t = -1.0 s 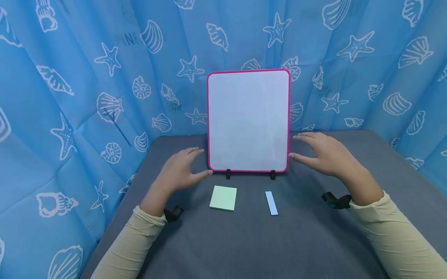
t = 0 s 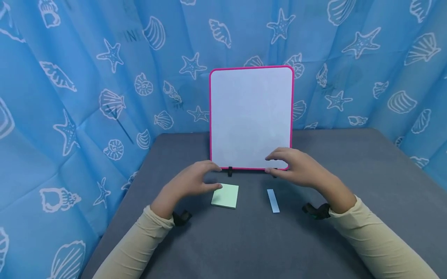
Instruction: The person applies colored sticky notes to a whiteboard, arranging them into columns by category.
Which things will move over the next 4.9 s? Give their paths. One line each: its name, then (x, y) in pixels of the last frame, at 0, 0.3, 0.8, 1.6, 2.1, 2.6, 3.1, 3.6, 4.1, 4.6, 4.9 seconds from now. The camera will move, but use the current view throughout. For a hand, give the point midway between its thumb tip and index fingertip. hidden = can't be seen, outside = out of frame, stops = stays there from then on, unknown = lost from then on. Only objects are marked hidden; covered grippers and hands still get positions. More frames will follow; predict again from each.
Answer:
green sticky note: hidden hidden hidden hidden hidden hidden (225, 195) (224, 191) (224, 188) (226, 187) (226, 185)
left hand: (225, 180) (226, 183) (225, 186) (226, 194) (225, 198) (225, 198) (225, 196) (224, 190) (223, 189) (226, 182) (228, 184)
right hand: (270, 168) (262, 172) (241, 174) (235, 195) (234, 201) (234, 202) (233, 201) (232, 194) (232, 193) (233, 187) (235, 186)

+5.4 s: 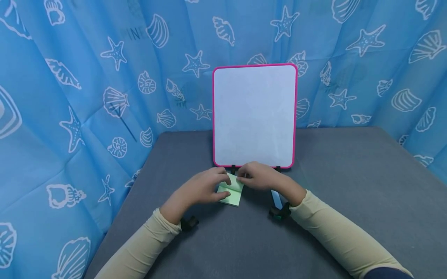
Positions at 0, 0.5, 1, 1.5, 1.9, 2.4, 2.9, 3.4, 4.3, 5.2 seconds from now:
green sticky note: (233, 181) (234, 181) (235, 181) (236, 179) (237, 177) (241, 175) (253, 157) (256, 150) (249, 109) (237, 94)
left hand: (235, 191) (237, 200) (237, 202) stops
right hand: (241, 181) (243, 181) (245, 181) (246, 179) (249, 178) (254, 173) (266, 157) (268, 149) (262, 107) (246, 94)

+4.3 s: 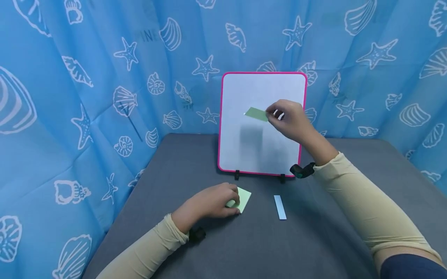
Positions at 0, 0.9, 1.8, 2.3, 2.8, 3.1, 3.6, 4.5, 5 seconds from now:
green sticky note: (258, 115) (246, 100) (247, 104) stops
left hand: (243, 209) (244, 209) (247, 123) (245, 108) (245, 109) (245, 110) (245, 110) (247, 119) (246, 158)
right hand: (271, 114) (256, 100) (254, 113) (254, 114) (254, 114) (251, 113) (258, 115) (264, 130) (260, 163)

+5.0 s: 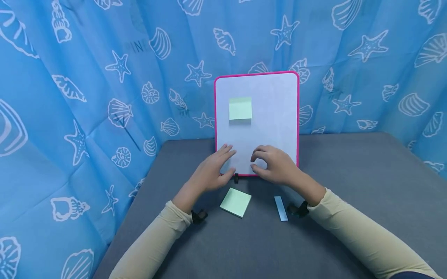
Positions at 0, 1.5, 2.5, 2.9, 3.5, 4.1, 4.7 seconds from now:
left hand: (241, 161) (240, 199) (238, 205) (238, 206) (238, 206) (237, 202) (238, 199)
right hand: (255, 165) (243, 203) (242, 209) (244, 208) (245, 210) (243, 208) (244, 203)

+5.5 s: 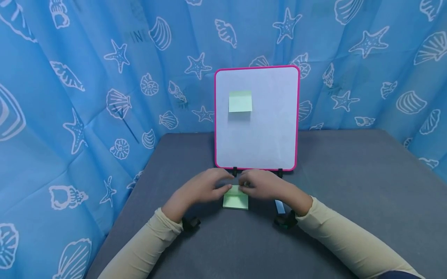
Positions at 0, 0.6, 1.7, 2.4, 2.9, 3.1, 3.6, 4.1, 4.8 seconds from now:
green sticky note: (235, 189) (238, 187) (240, 185) (240, 185) (240, 185) (240, 184) (240, 183) stops
left hand: (237, 184) (240, 189) (241, 202) (241, 205) stops
right hand: (242, 190) (245, 186) (247, 186) (248, 186) (248, 186) (248, 185) (249, 184) (249, 182) (250, 179)

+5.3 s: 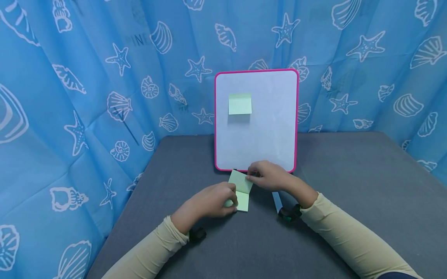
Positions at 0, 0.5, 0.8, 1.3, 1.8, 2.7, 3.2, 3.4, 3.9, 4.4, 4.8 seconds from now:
green sticky note: (241, 181) (241, 181) (241, 181) (241, 180) (241, 178) (242, 172) (243, 168) (244, 166) (245, 162) (245, 151) (242, 136)
right hand: (251, 180) (252, 179) (252, 178) (252, 176) (252, 175) (253, 171) (253, 167) (253, 166) (254, 164) (255, 154) (253, 139)

